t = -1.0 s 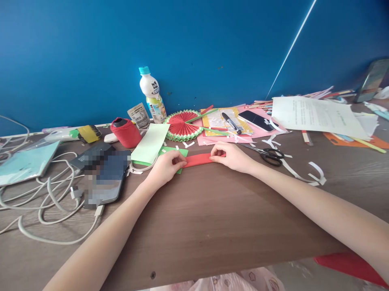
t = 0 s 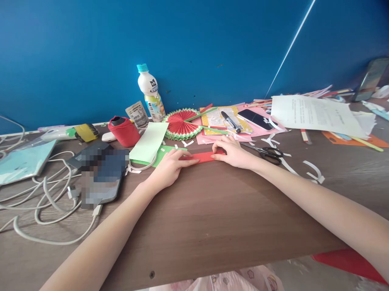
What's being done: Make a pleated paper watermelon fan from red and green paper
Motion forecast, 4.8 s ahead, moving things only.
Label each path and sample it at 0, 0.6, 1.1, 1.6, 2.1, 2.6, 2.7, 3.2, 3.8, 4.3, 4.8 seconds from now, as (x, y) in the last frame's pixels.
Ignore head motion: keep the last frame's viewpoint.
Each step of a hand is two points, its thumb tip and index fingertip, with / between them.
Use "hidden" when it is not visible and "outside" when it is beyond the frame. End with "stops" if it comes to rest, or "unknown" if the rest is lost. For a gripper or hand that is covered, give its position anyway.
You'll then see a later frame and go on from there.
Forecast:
left hand: (181, 163)/(199, 161) (181, 163)/(199, 162) (176, 163)/(180, 163) (174, 164)/(174, 166) (180, 164)/(179, 163) (182, 157)/(183, 155) (184, 159)/(184, 155) (180, 159)/(183, 158) (185, 161)/(186, 164) (178, 162)/(187, 163) (175, 163)/(184, 159)
right hand: (212, 156)/(215, 155) (220, 156)/(217, 155) (219, 157)/(222, 155) (220, 157)/(222, 156) (216, 157)/(217, 155) (218, 150)/(217, 152) (218, 149)/(219, 153) (214, 156)/(213, 158) (211, 157)/(212, 160) (219, 157)/(211, 159) (223, 157)/(214, 158)

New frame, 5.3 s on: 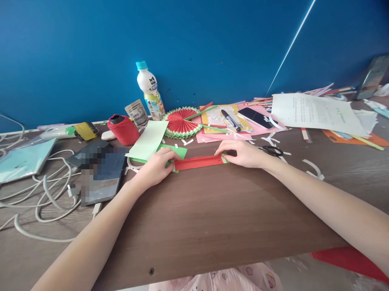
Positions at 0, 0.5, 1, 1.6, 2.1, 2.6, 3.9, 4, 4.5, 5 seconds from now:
left hand: (171, 163)/(180, 163) (170, 165)/(178, 169) (173, 165)/(177, 171) (176, 167)/(176, 170) (181, 164)/(185, 164) (184, 160)/(187, 157) (189, 161)/(187, 167) (188, 161)/(186, 167) (175, 156)/(180, 156) (184, 165)/(183, 165)
right hand: (226, 156)/(216, 158) (227, 157)/(220, 160) (226, 156)/(222, 163) (221, 162)/(223, 164) (217, 159)/(218, 157) (216, 155)/(212, 153) (206, 160)/(207, 163) (208, 159)/(208, 163) (218, 151)/(212, 154) (214, 160)/(210, 158)

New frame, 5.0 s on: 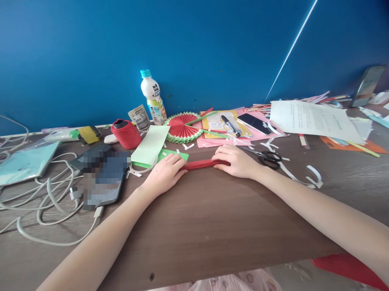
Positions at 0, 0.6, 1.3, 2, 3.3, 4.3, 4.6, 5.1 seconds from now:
red pleated paper strip with green ends: (201, 164) (199, 165) (198, 164) (199, 164) (213, 171) (225, 189) stops
left hand: (186, 169)/(185, 169) (186, 164)/(189, 163) (185, 164)/(187, 166) (184, 165)/(188, 166) (186, 153)/(187, 145) (197, 167)/(202, 153) stops
right hand: (215, 165)/(211, 163) (212, 162)/(211, 163) (211, 160)/(210, 162) (212, 159)/(212, 162) (214, 161)/(209, 167) (204, 166)/(206, 171) stops

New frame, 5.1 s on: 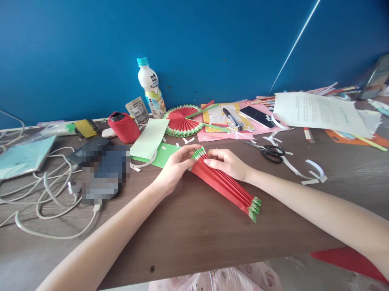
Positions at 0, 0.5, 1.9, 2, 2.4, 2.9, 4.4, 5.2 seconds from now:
red pleated paper strip with green ends: (224, 184) (222, 185) (224, 188) (224, 188) (225, 188) (225, 186) (194, 152) (198, 159)
left hand: (198, 161)/(202, 148) (196, 163)/(198, 147) (199, 158)/(196, 148) (199, 158)/(196, 148) (200, 161)/(199, 153) (199, 161)/(198, 153) (172, 143)/(168, 142) (183, 162)/(181, 163)
right hand: (205, 161)/(203, 166) (203, 164)/(196, 162) (205, 167)/(197, 157) (205, 167)/(196, 158) (204, 168)/(194, 158) (205, 168)/(194, 159) (215, 155)/(208, 152) (215, 158)/(215, 158)

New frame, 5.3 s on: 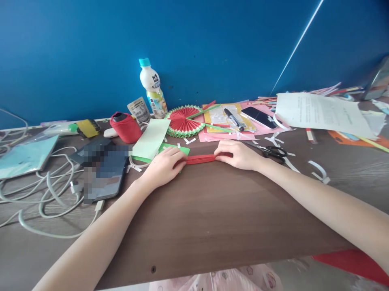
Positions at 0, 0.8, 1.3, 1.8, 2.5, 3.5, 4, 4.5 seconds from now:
left hand: (185, 162)/(185, 163) (185, 157)/(186, 160) (185, 157)/(185, 160) (181, 158)/(181, 160) (179, 159)/(181, 160) (178, 159)/(182, 160) (179, 161)/(200, 160) (193, 165)/(198, 159)
right hand: (217, 158)/(216, 159) (216, 152)/(217, 154) (216, 151)/(217, 155) (216, 151)/(217, 154) (215, 151)/(218, 153) (216, 152)/(220, 152) (217, 151)/(210, 153) (213, 157)/(203, 159)

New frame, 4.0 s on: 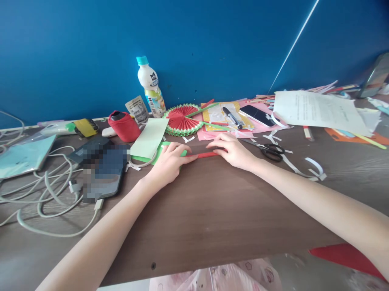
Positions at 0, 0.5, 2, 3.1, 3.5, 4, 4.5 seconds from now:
red pleated paper strip with green ends: (200, 155) (200, 156) (205, 155) (198, 150) (196, 148) (197, 121) (217, 104)
left hand: (178, 160)/(199, 158) (192, 163)/(196, 157) (192, 167)/(196, 154) (178, 155)/(177, 154) (171, 150)/(175, 153) (163, 143)/(166, 131) (163, 146)/(169, 137)
right hand: (215, 149)/(208, 151) (212, 155)/(201, 157) (233, 151)/(228, 156) (221, 142)/(221, 147) (218, 146)/(217, 147) (221, 119)/(220, 122) (224, 121)/(224, 117)

